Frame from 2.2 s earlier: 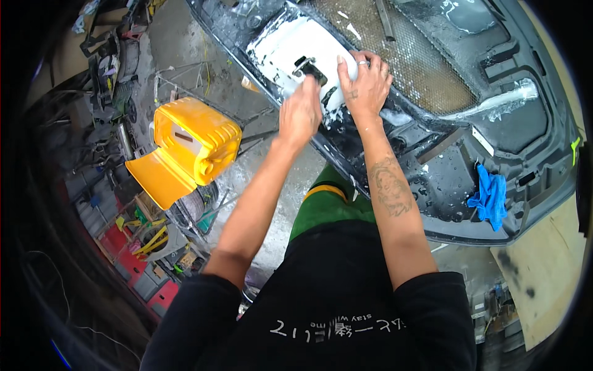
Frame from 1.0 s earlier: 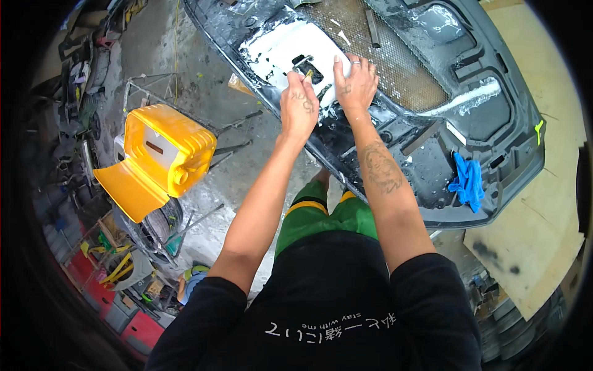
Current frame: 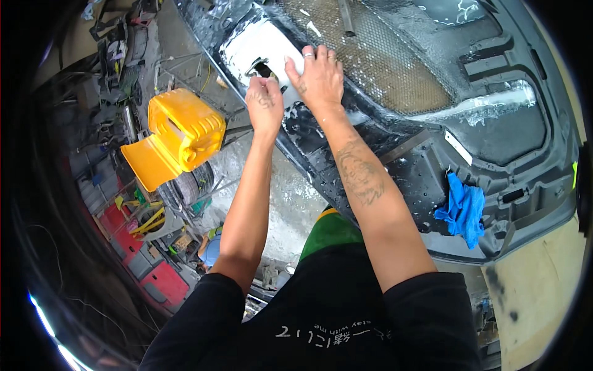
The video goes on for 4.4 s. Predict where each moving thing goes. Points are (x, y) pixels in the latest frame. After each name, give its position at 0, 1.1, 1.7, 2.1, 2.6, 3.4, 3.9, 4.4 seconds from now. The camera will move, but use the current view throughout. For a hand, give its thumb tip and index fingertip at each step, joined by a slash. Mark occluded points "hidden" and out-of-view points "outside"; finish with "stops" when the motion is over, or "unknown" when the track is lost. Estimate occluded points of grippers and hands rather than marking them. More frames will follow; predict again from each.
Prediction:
small folded piece of dark sandpaper: (272, 77) (264, 87) (273, 70) (274, 73) (275, 73) (272, 91) (260, 84) (283, 83)
left hand: (270, 77)/(270, 85) (260, 87)/(257, 93) (273, 72)/(269, 74) (272, 74)/(267, 77) (271, 73)/(268, 75) (267, 90)/(260, 94) (260, 85)/(256, 83) (281, 89)/(281, 77)
right hand: (287, 59)/(307, 51) (291, 57)/(310, 49) (289, 53)/(309, 47) (288, 54)/(308, 47) (290, 56)/(310, 49) (292, 53)/(312, 47) (304, 53)/(323, 49) (307, 54)/(327, 50)

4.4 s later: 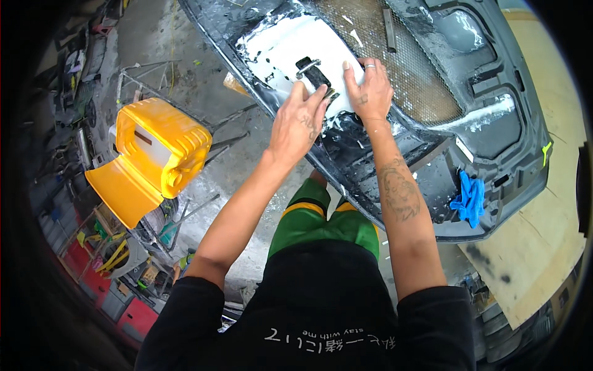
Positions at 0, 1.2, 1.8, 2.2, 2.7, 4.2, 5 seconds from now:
left hand: (326, 99)/(325, 85) (323, 93)/(325, 87) (322, 95)/(325, 88) (328, 93)/(327, 87) (325, 100)/(325, 94) (320, 99)/(321, 95) (315, 104)/(317, 97)

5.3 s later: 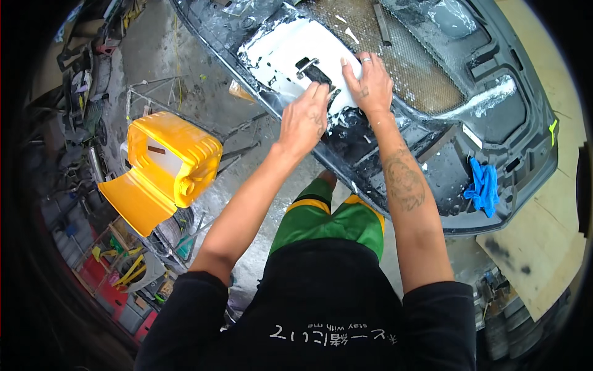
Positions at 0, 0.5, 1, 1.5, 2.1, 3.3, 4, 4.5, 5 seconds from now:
small folded piece of dark sandpaper: (331, 90) (170, 164) (174, 177) (214, 117) (244, 154) (273, 114) (285, 70) stops
left hand: (324, 98)/(326, 92) (170, 162)/(175, 162) (175, 167)/(178, 166) (209, 119)/(216, 106) (250, 149)/(252, 140) (277, 116)/(277, 106) (286, 70)/(280, 73) (287, 70)/(284, 74) (288, 71)/(285, 73)
right hand: (341, 61)/(356, 60) (347, 61)/(364, 53) (347, 59)/(359, 52) (354, 62)/(367, 43) (309, 125)/(302, 95) (289, 119)/(293, 107) (312, 63)/(316, 54) (310, 73)/(318, 57) (309, 69)/(316, 54)

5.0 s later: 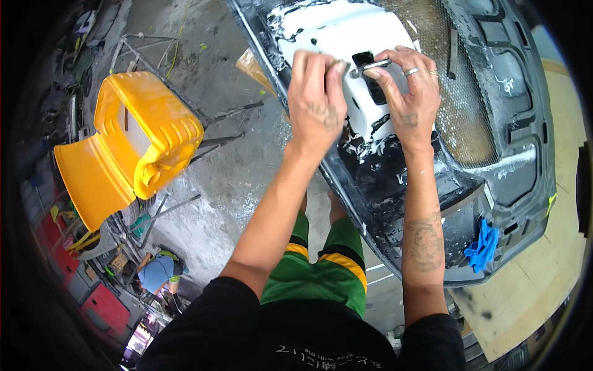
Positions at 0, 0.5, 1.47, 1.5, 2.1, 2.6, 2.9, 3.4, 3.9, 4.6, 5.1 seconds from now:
small folded piece of dark sandpaper: (339, 65) (337, 62) (323, 100) (321, 97) (330, 54) (337, 56) (352, 57) (331, 48) (343, 56) hidden hidden
left hand: (339, 62)/(333, 63) (336, 59)/(328, 60) (332, 90)/(326, 92) (325, 91)/(320, 93) (335, 49)/(326, 53) (344, 56)/(337, 50) (349, 59)/(347, 53) (345, 42)/(341, 38) (346, 60)/(346, 53) (349, 60)/(350, 55) (356, 55)/(356, 50)
right hand: (366, 70)/(381, 55) (365, 70)/(379, 56) (365, 68)/(380, 52) (364, 68)/(380, 51) (369, 70)/(384, 57) (359, 72)/(376, 58) (361, 78)/(378, 62) (368, 77)/(380, 64) (376, 64)/(376, 62) (406, 54)/(419, 46) (403, 51)/(415, 54)

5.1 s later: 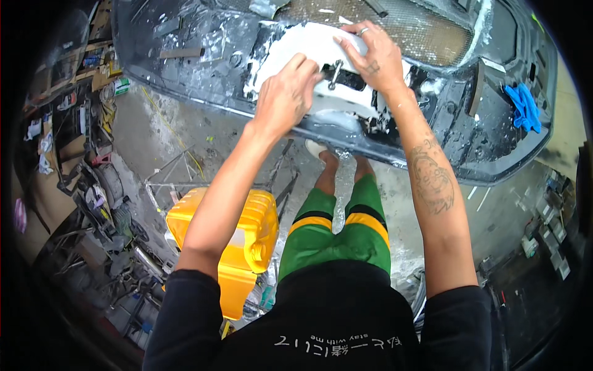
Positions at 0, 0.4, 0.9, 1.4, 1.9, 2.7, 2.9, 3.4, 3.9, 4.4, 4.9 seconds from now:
small folded piece of dark sandpaper: hidden hidden hidden (193, 206) (235, 212) (255, 139) (296, 94) (327, 106) (312, 95) (328, 115) (330, 101)
left hand: (317, 74)/(315, 71) (320, 77)/(319, 72) (320, 81)/(316, 81) (181, 194)/(178, 192) (227, 201)/(228, 199) (251, 147)/(241, 135) (302, 87)/(298, 85) (328, 100)/(325, 108) (311, 83)/(309, 91) (324, 104)/(321, 106) (330, 97)/(327, 94)
right hand: (339, 40)/(347, 31) (338, 40)/(346, 30) (337, 43)/(346, 33) (345, 38)/(352, 30) (364, 28)/(367, 26) (355, 33)/(362, 34) (340, 44)/(352, 34) (349, 40)/(347, 33) (348, 36)/(351, 28) (352, 39)/(356, 31) (352, 39)/(356, 34)

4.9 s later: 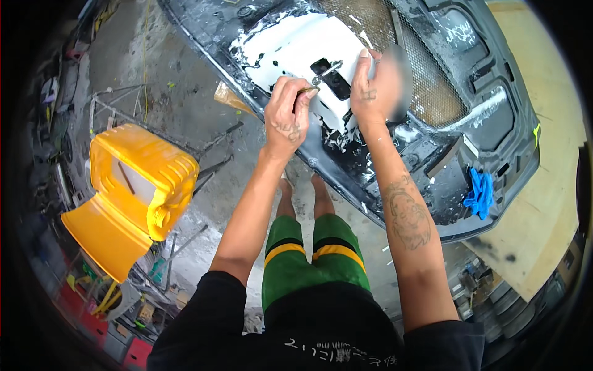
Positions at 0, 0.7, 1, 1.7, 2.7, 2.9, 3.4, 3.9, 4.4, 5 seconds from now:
small folded piece of dark sandpaper: (307, 91) (306, 84) (308, 87) (270, 80) hidden hidden (259, 87) (237, 182) (234, 191) (252, 176)
left hand: (310, 88)/(308, 83) (310, 82)/(308, 78) (320, 85)/(313, 83) (278, 70)/(270, 71) (164, 158)/(168, 153) (139, 180)/(144, 174) (266, 89)/(269, 79) (247, 175)/(238, 170) (241, 185)/(236, 180) (259, 176)/(256, 164)
right hand: (363, 51)/(368, 49) (363, 45)/(372, 47) (368, 44)/(378, 46) (365, 45)/(373, 48) (381, 49)/(386, 50) (360, 45)/(365, 46) (357, 46)/(363, 45) (292, 163)/(280, 127) (269, 161)/(264, 117) (263, 172)/(254, 161)

